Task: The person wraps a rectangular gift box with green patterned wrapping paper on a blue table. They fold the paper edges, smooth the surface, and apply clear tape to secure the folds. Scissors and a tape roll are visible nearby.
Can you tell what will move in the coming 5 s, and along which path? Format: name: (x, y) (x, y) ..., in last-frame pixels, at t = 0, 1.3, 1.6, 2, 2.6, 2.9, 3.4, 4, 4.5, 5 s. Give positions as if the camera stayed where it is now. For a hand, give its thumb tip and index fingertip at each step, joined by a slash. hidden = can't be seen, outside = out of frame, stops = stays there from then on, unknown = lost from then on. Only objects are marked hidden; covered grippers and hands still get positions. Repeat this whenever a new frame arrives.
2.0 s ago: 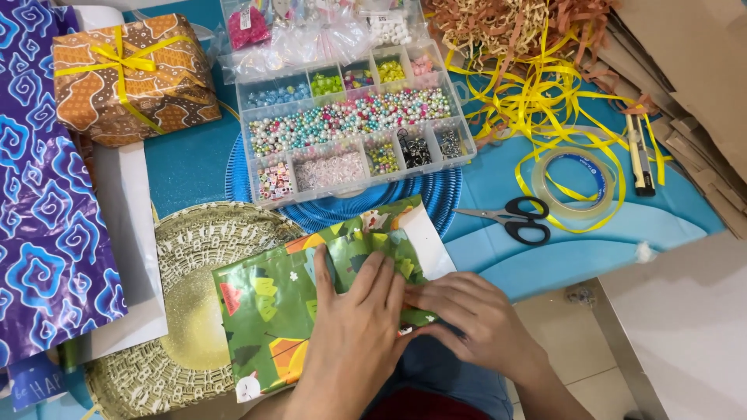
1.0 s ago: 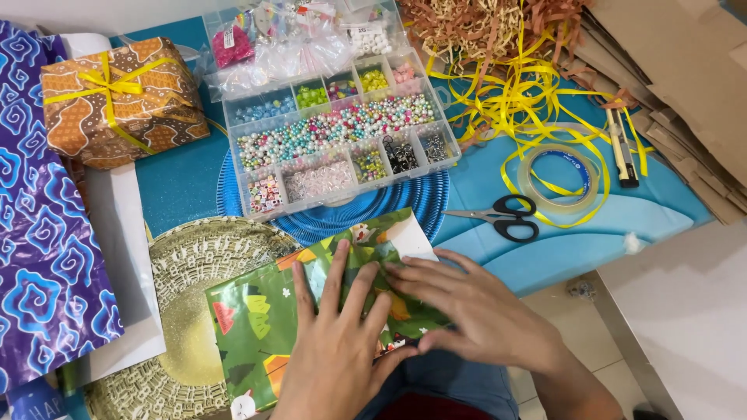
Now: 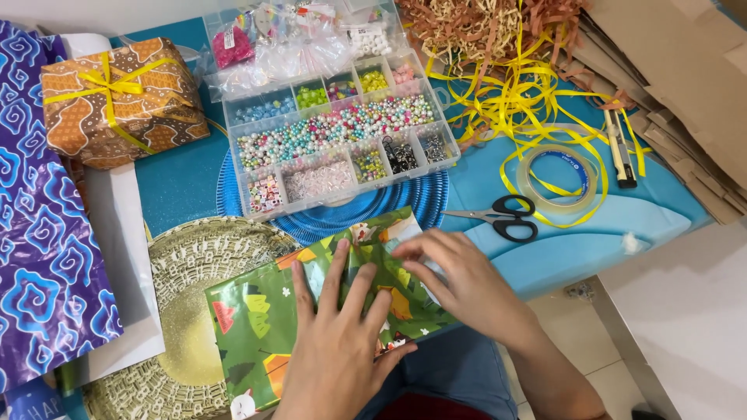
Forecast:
gift box in green patterned wrapping paper: (322, 315) (324, 308) (324, 310) (327, 308) (335, 307) (334, 308) (333, 309) (333, 306) (339, 313) (335, 314)
left hand: (416, 348)/(384, 297) (374, 332)/(396, 313) (368, 329)/(395, 320) (407, 338)/(395, 321) (395, 344)/(398, 312) (398, 339)/(395, 334) (414, 336)/(372, 263) (421, 338)/(370, 259) (392, 378)/(389, 282) (398, 366)/(378, 273)
right hand: (406, 268)/(396, 262) (408, 336)/(410, 324) (449, 317)/(449, 311) (418, 350)/(417, 319) (414, 351)/(416, 333) (423, 340)/(423, 334) (410, 344)/(414, 338) (405, 317)/(416, 307) (450, 289)/(434, 277) (422, 283)/(432, 269)

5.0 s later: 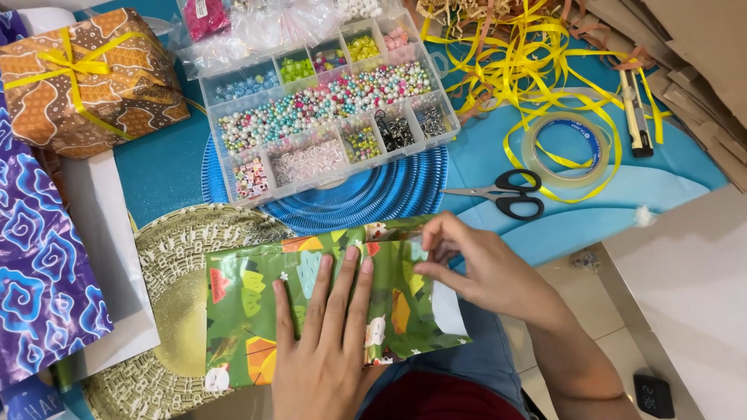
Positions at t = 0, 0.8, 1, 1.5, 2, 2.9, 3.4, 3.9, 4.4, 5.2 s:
gift box in green patterned wrapping paper: (327, 304) (330, 300) (332, 299) (328, 301) (329, 297) (345, 293) (346, 286) (345, 286) (345, 302) (345, 297)
left hand: (394, 354)/(368, 263) (427, 335)/(359, 251) (422, 339)/(360, 252) (432, 340)/(360, 251) (429, 343)/(356, 251) (427, 341)/(366, 254) (424, 341)/(364, 256) (420, 340)/(364, 251) (424, 346)/(364, 259) (409, 346)/(360, 256)
right hand: (417, 270)/(428, 254) (421, 272)/(408, 223) (419, 254)/(407, 216) (433, 268)/(430, 212) (434, 272)/(430, 214) (438, 239)/(437, 211) (441, 243)/(438, 211) (447, 257)/(443, 224) (416, 261)/(409, 231) (426, 240)/(421, 222)

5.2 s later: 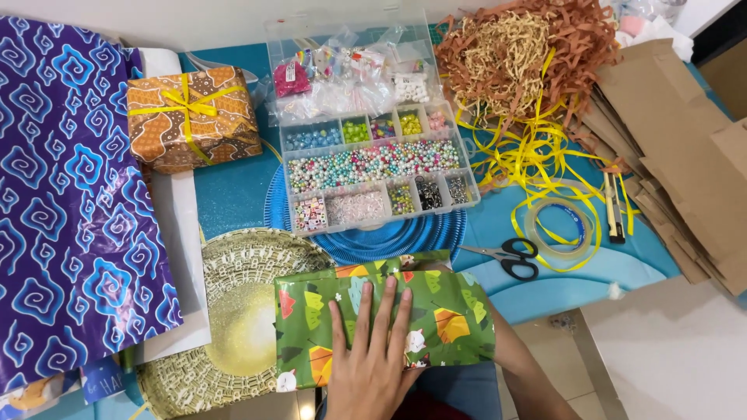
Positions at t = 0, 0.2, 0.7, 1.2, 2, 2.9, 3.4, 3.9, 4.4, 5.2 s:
gift box in green patterned wrapping paper: (378, 322) (379, 319) (377, 319) (379, 315) (381, 314) (379, 307) stops
left hand: (426, 371)/(409, 291) (429, 370)/(408, 290) (429, 370)/(407, 286) (434, 359)/(407, 281) (450, 361)/(424, 276) (434, 335)/(422, 275) (429, 327)/(423, 275) (429, 323)/(435, 274) (416, 315)/(432, 270) (426, 338)/(432, 280)
right hand: (447, 284)/(443, 268) (443, 271)/(439, 257) (455, 282)/(450, 271) (504, 277)/(470, 265) (507, 294)/(472, 270) (459, 337)/(460, 310) (431, 305)/(435, 277) (437, 301)/(440, 269) (434, 298)/(431, 275) (434, 307)/(429, 302)

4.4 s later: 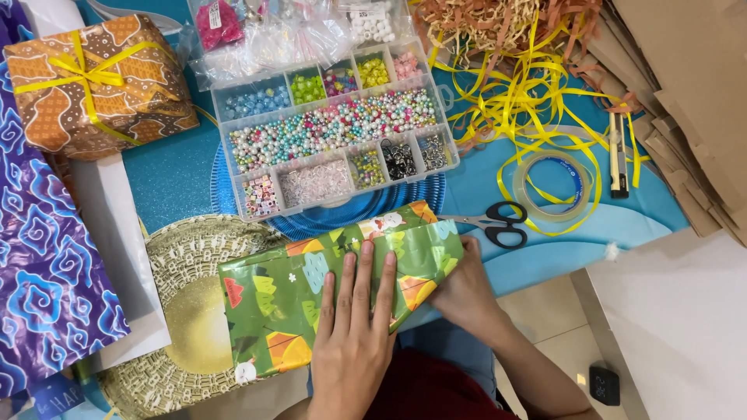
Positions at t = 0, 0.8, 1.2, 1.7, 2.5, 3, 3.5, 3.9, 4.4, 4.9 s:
left hand: (377, 305)/(391, 255) (394, 323)/(394, 265) (395, 321)/(406, 277) (394, 321)/(395, 271) (401, 326)/(396, 268) (405, 337)/(397, 281) (399, 330)/(395, 289) (403, 328)/(390, 276) (414, 335)/(388, 278) (407, 327)/(386, 273)
right hand: (408, 272)/(404, 248) (400, 292)/(393, 287) (413, 306)/(400, 289) (420, 302)/(413, 290) (412, 280)/(436, 223) (401, 321)/(397, 312) (403, 306)/(402, 298) (451, 270)/(457, 243) (401, 294)/(384, 256) (450, 334)/(439, 322)

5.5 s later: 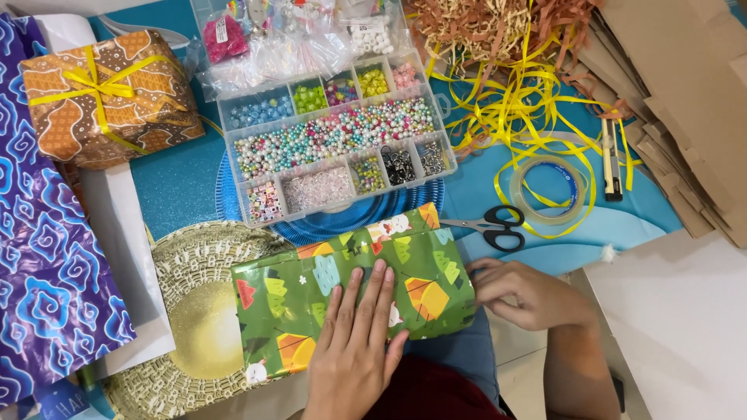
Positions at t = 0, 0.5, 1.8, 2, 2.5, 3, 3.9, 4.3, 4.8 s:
left hand: (412, 328)/(392, 273) (414, 332)/(393, 277) (427, 337)/(412, 280) (424, 339)/(407, 279) (421, 337)/(397, 296) (409, 337)/(397, 283) (408, 325)/(406, 316) (407, 325)/(404, 311) (404, 319)/(400, 313)
right hand: (475, 296)/(473, 315) (441, 283)/(420, 258) (440, 293)/(437, 266) (431, 288)/(427, 268) (420, 289)/(430, 264) (408, 342)/(407, 286) (420, 334)/(420, 318) (414, 336)/(425, 304) (424, 319)/(426, 303)

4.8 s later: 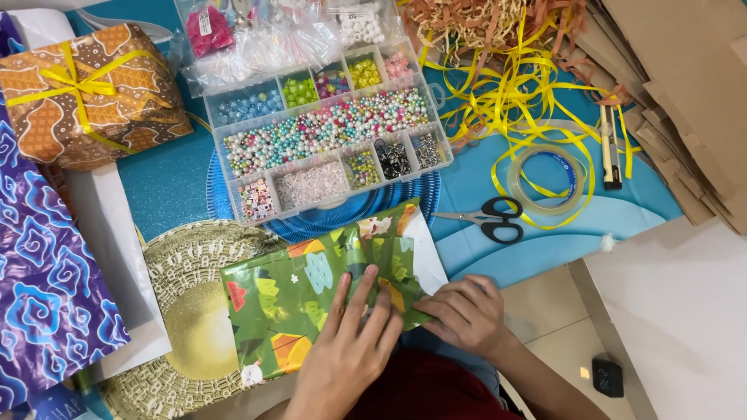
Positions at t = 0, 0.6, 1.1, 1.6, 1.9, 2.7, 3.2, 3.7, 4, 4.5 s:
gift box in green patterned wrapping paper: (335, 293) (336, 294) (336, 294) (336, 295) (333, 294) (330, 294) (332, 296) (330, 293) (327, 291) (318, 302)
left hand: (395, 320)/(391, 313) (397, 322)/(397, 308) (395, 309)/(393, 314) (385, 314)/(394, 311) (377, 320)/(393, 312) (381, 331)/(387, 328) (405, 334)/(380, 312) (378, 336)/(372, 295) (404, 329)/(372, 279) (384, 339)/(360, 340)
right hand: (416, 319)/(419, 301) (417, 314)/(419, 300) (414, 305)/(412, 301) (416, 322)/(413, 311) (416, 318)/(411, 307) (402, 270)/(403, 276) (381, 268)/(383, 268) (411, 286)/(418, 282) (409, 295)/(406, 285) (384, 326)/(388, 324)

